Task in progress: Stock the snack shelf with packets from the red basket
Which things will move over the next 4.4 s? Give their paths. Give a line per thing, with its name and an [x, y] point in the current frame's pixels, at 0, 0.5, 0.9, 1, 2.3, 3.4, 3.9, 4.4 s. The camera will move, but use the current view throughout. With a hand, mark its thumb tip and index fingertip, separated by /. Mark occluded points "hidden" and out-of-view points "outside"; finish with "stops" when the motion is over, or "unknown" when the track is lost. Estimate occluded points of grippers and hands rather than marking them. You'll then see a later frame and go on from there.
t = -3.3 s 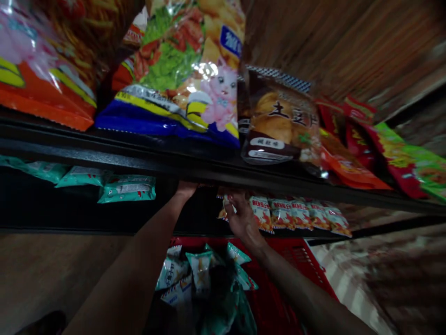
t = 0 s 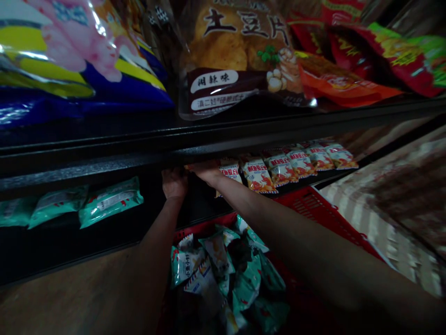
white and orange snack packet with striped edges: [203, 284] [203, 284] [203, 284] [203, 284] [203, 284] [203, 284] [208, 288] [205, 294]
left hand: [185, 172]/[183, 172] [180, 173]/[182, 174] [183, 174]/[183, 176] [183, 174]/[182, 177] [180, 182]/[183, 173] unknown

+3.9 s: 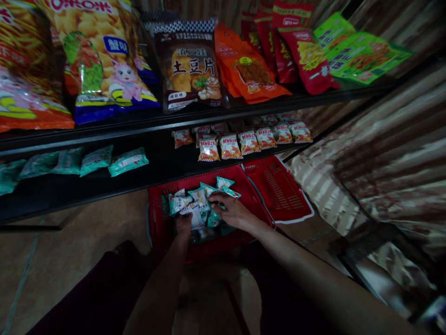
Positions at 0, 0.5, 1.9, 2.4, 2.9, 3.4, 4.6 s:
white and orange snack packet with striped edges: [194, 215] [187, 202] [183, 212] [188, 204] [192, 203] [197, 222] [208, 207]
left hand: [192, 214]/[193, 216] [182, 203]/[183, 200] [173, 210]/[178, 199] [169, 199]/[176, 195] [170, 200]/[173, 199] [186, 204]/[185, 207] [198, 219]/[199, 218]
right hand: [214, 206]/[207, 202] [214, 194]/[209, 193] [202, 209]/[202, 194] [209, 204]/[213, 187] [207, 208]/[212, 201] [205, 205]/[207, 206] [220, 190]/[227, 196]

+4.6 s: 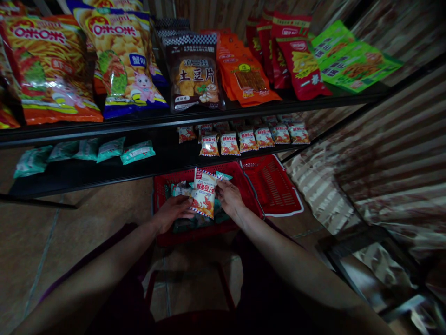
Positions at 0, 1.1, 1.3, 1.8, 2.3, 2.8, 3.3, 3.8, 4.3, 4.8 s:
white and orange snack packet with striped edges: [204, 194] [203, 194] [197, 197] [185, 191] [195, 181] [195, 182] [196, 180] [192, 178] [182, 183] [194, 203]
left hand: [195, 200]/[195, 200] [197, 200]/[196, 194] [198, 201]/[194, 196] [188, 190]/[186, 192] [190, 193]/[191, 198] [188, 194]/[190, 198] [192, 196]/[190, 199] [187, 186]/[185, 183] [178, 182]/[179, 180] [193, 196]/[196, 191]
right hand: [215, 179]/[221, 185] [214, 179]/[218, 183] [208, 180]/[212, 183] [196, 202]/[198, 197] [200, 195]/[206, 193] [200, 194]/[206, 192] [202, 194]/[206, 189] [207, 195]/[203, 189] [192, 213]/[184, 207] [206, 183]/[203, 181]

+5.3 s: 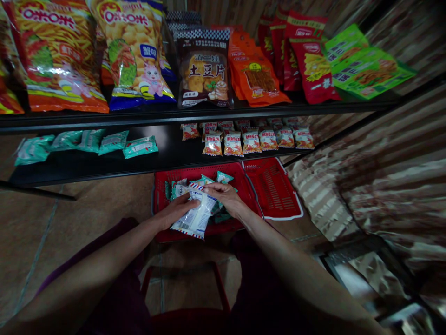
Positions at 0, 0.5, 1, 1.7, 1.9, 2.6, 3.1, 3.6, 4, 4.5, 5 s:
white and orange snack packet with striped edges: [195, 210] [197, 213] [199, 210] [197, 200] [197, 199] [189, 189] [185, 185] [183, 181] [184, 184] [194, 182] [199, 182]
left hand: [201, 202]/[202, 197] [204, 207]/[205, 204] [201, 203]/[202, 207] [197, 194]/[198, 197] [196, 193]/[196, 196] [184, 185]/[189, 185] [182, 184]/[185, 180] [183, 184]/[183, 180] [185, 182]/[185, 181] [193, 185]/[189, 184] [179, 178]/[181, 180]
right hand: [205, 189]/[203, 188] [203, 190]/[203, 194] [206, 186]/[206, 191] [211, 181]/[209, 184] [211, 182]/[211, 185] [206, 188]/[206, 182] [202, 193]/[201, 188] [196, 202]/[192, 187] [192, 211]/[190, 188] [196, 201]/[198, 181] [212, 186]/[208, 183]

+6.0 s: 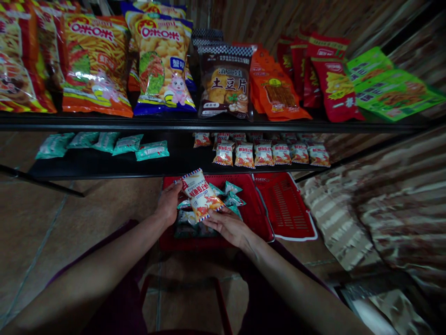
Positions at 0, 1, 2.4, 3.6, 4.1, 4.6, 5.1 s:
white and orange snack packet with striped edges: [201, 195] [202, 193] [211, 203] [206, 207] [203, 207] [204, 206] [199, 198]
left hand: [185, 181]/[184, 184] [205, 192]/[202, 191] [212, 207]/[209, 201] [201, 201]/[204, 201] [201, 203]/[201, 204] [202, 201]/[203, 202] [200, 195]/[199, 198]
right hand: [207, 211]/[211, 209] [208, 209]/[210, 208] [218, 195]/[216, 196] [211, 195]/[211, 196] stops

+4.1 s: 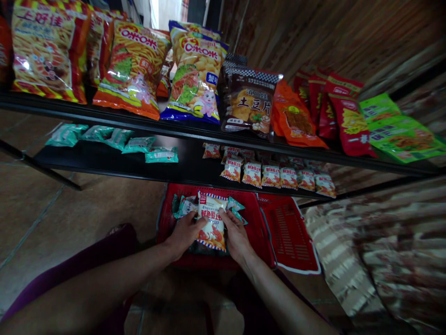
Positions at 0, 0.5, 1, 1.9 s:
white and orange snack packet with striped edges: [211, 221] [213, 221] [208, 211] [214, 162]
left hand: [211, 217]/[209, 217] [213, 215]/[212, 216] [211, 208]/[207, 211] [213, 161]/[211, 161]
right hand: [219, 209]/[218, 210] [222, 208]/[220, 212] [221, 212]/[217, 209] [214, 176]/[222, 166]

